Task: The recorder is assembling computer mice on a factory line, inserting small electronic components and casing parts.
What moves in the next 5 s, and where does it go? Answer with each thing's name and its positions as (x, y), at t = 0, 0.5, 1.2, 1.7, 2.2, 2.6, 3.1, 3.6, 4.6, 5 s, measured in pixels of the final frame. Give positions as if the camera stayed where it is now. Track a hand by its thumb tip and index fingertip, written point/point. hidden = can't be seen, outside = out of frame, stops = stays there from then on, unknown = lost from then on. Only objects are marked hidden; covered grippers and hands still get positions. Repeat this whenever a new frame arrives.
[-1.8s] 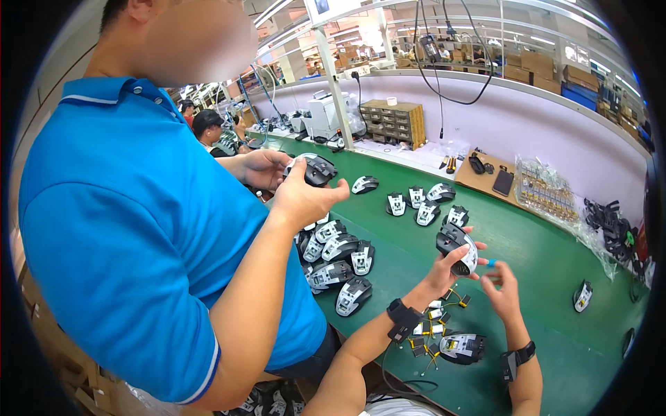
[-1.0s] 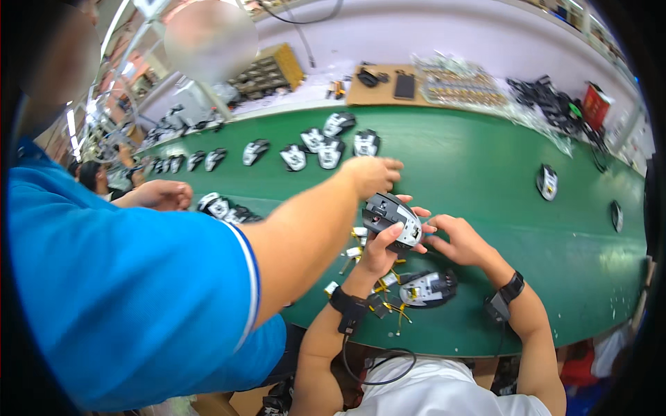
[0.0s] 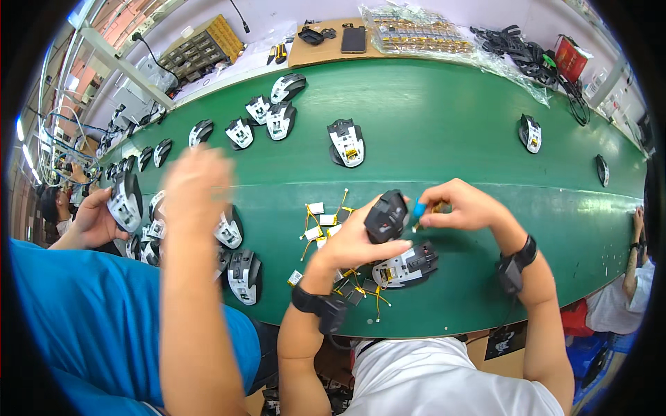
black and white mouse body: (387, 217) (394, 247) (407, 239) (397, 233) stops
small yellow-taped battery with wires: (441, 208) hidden hidden (431, 243) stops
left hand: (401, 251)/(404, 202) (354, 223)/(357, 218) (409, 263)/(401, 210) (348, 166)/(339, 133) (356, 169)/(348, 127) (359, 168)/(351, 126) unknown
right hand: (424, 214)/(424, 206) (366, 163)/(358, 148) (363, 159)/(359, 146) (397, 179)/(377, 163) (392, 181)/(376, 167) (387, 171)/(372, 158) (406, 167)/(392, 150) (427, 185)/(420, 174) (412, 178)/(408, 166) (436, 205)/(425, 182)

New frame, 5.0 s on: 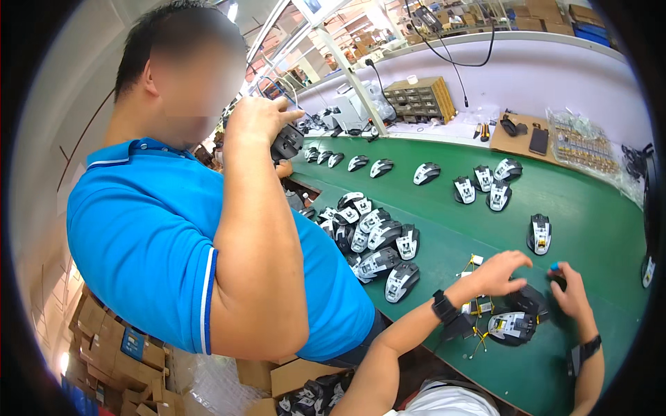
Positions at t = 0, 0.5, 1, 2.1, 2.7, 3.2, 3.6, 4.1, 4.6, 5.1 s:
black and white mouse body: (527, 298) (532, 300) (540, 266) (539, 204) (552, 221) (553, 227) (552, 223) (551, 225) (555, 230) (554, 232)
small yellow-taped battery with wires: (542, 317) (546, 319) (549, 320) hidden (594, 248) (587, 246) (596, 251) (590, 259) hidden hidden
left hand: (520, 285)/(528, 264) (526, 314)/(538, 286) (541, 256)/(546, 253) (518, 190)/(548, 187) (528, 206)/(560, 200) (519, 206)/(565, 212) (522, 205)/(564, 212) (545, 217)/(555, 212) (554, 224)/(557, 221) (552, 222)/(557, 222)
right hand: (552, 293)/(553, 272) (541, 325)/(550, 295) (542, 321)/(551, 309) (573, 250)/(574, 241) (573, 250)/(576, 246) (572, 262)/(577, 244) (576, 251)/(584, 239) (563, 271)/(573, 247) (562, 266)/(564, 253) (558, 267)/(561, 253)

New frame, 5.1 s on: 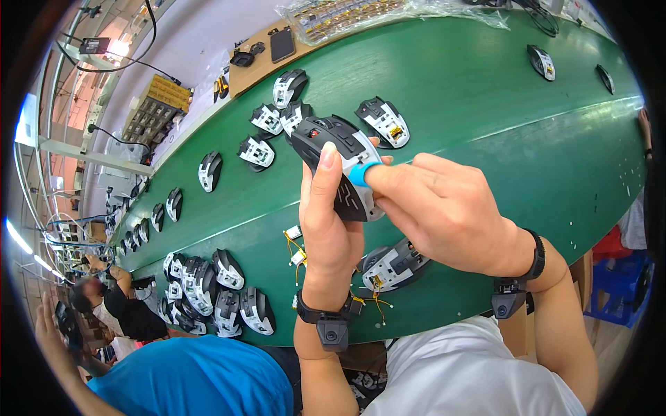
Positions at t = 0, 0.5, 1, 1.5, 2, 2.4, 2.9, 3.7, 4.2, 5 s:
black and white mouse body: (338, 166) (288, 184) (273, 190) (212, 231) (260, 209) (228, 231) (259, 196) (221, 222) (232, 230) (85, 309)
small yellow-taped battery with wires: hidden hidden hidden hidden hidden (409, 215) (352, 186) (351, 204) (376, 196) (330, 197)
left hand: (329, 150)/(344, 132) (287, 155)/(325, 140) (283, 149)/(321, 127) (267, 168)/(307, 128) (287, 158)/(332, 131) (277, 159)/(332, 126) (277, 157)/(321, 122) (269, 165)/(321, 124) (296, 166)/(345, 126) (273, 230)/(253, 148)
right hand: (393, 195)/(379, 182) (365, 212)/(361, 202) (362, 209)/(361, 187) (369, 212)/(371, 197) (370, 218)/(382, 205) (419, 226)/(394, 189) (368, 194)/(368, 168) (381, 203)/(370, 198) (389, 198)/(403, 172) (364, 213)/(358, 202)

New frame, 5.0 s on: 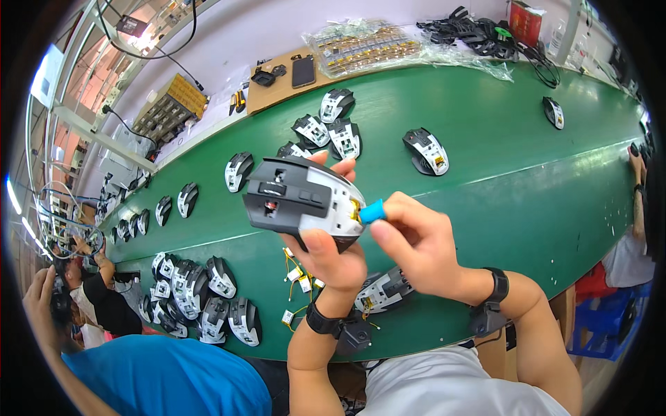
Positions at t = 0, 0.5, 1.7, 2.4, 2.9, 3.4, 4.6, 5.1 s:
black and white mouse body: (306, 203) (281, 213) (396, 153) (425, 161) stops
black and white mouse body: (344, 139) (344, 139) (344, 139) (360, 139) (321, 167) (284, 242) (317, 246) (290, 251)
small yellow-taped battery with wires: (357, 211) (339, 208) hidden (435, 172) stops
left hand: (303, 233)/(285, 163) (267, 190)/(310, 152) (350, 167)/(351, 156) (372, 149)/(350, 126) (331, 144)/(325, 131) (298, 192)/(329, 173) (322, 203)/(338, 179) (317, 209)/(331, 179)
right hand: (373, 233)/(368, 223) (382, 248)/(375, 244) (393, 166)/(397, 134) (380, 183)/(378, 175) (362, 244)/(354, 227) (361, 208)/(355, 201) (364, 185)/(366, 184) (373, 163)/(375, 169)

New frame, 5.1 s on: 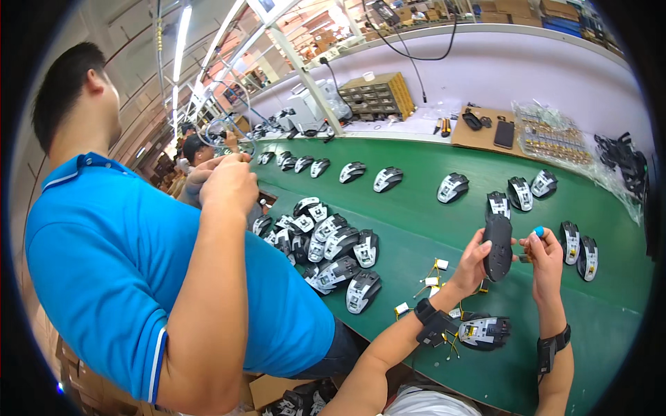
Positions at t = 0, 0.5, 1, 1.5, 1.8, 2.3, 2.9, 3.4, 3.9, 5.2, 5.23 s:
black and white mouse body: (497, 246) (491, 244) (484, 244) (489, 251) (488, 253) (479, 254) (471, 251) (473, 247) (495, 258) (476, 248) (478, 247)
small yellow-taped battery with wires: hidden hidden (531, 271) hidden hidden hidden hidden hidden (507, 270) (482, 270) (484, 271)
left hand: (488, 242)/(501, 228) (474, 232)/(499, 231) (481, 237)/(496, 225) (474, 232)/(495, 218) (475, 232)/(495, 221) (461, 233)/(482, 226) (448, 228)/(466, 222) (452, 226)/(472, 221) (478, 235)/(497, 229) (457, 228)/(483, 221) (457, 227)/(484, 221)
right hand: (533, 233)/(532, 238) (519, 252)/(521, 255) (514, 270)/(520, 267) (505, 278)/(511, 268) (501, 283)/(506, 273) (489, 283)/(496, 272) (466, 290)/(481, 282) (496, 278)/(501, 261) (508, 263)/(510, 253) (483, 282)/(495, 271) (484, 283)/(495, 273)

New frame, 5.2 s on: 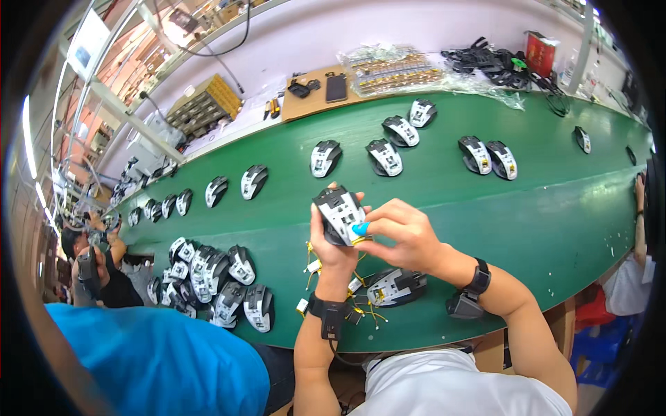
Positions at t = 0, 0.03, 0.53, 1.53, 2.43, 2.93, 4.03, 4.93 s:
black and white mouse body: (340, 215) (342, 214) (349, 215) (362, 215) (361, 212) (336, 212) (355, 209) (501, 171)
small yellow-taped battery with wires: (355, 236) (359, 236) hidden hidden (375, 224) (360, 216) (377, 221) (507, 182)
left hand: (312, 205)/(337, 185) (311, 204)/(337, 184) (310, 203)/(336, 185) (310, 202)/(333, 190) (329, 200)/(352, 182) (301, 217)/(309, 189) (326, 207)/(325, 183) (377, 208)/(388, 202)
right hand: (364, 246)/(369, 231) (365, 247)/(371, 232) (357, 248)/(370, 243) (354, 232)/(368, 217) (398, 236)/(394, 225) (379, 244)/(383, 237) (367, 237)/(387, 210) (400, 232)/(402, 213)

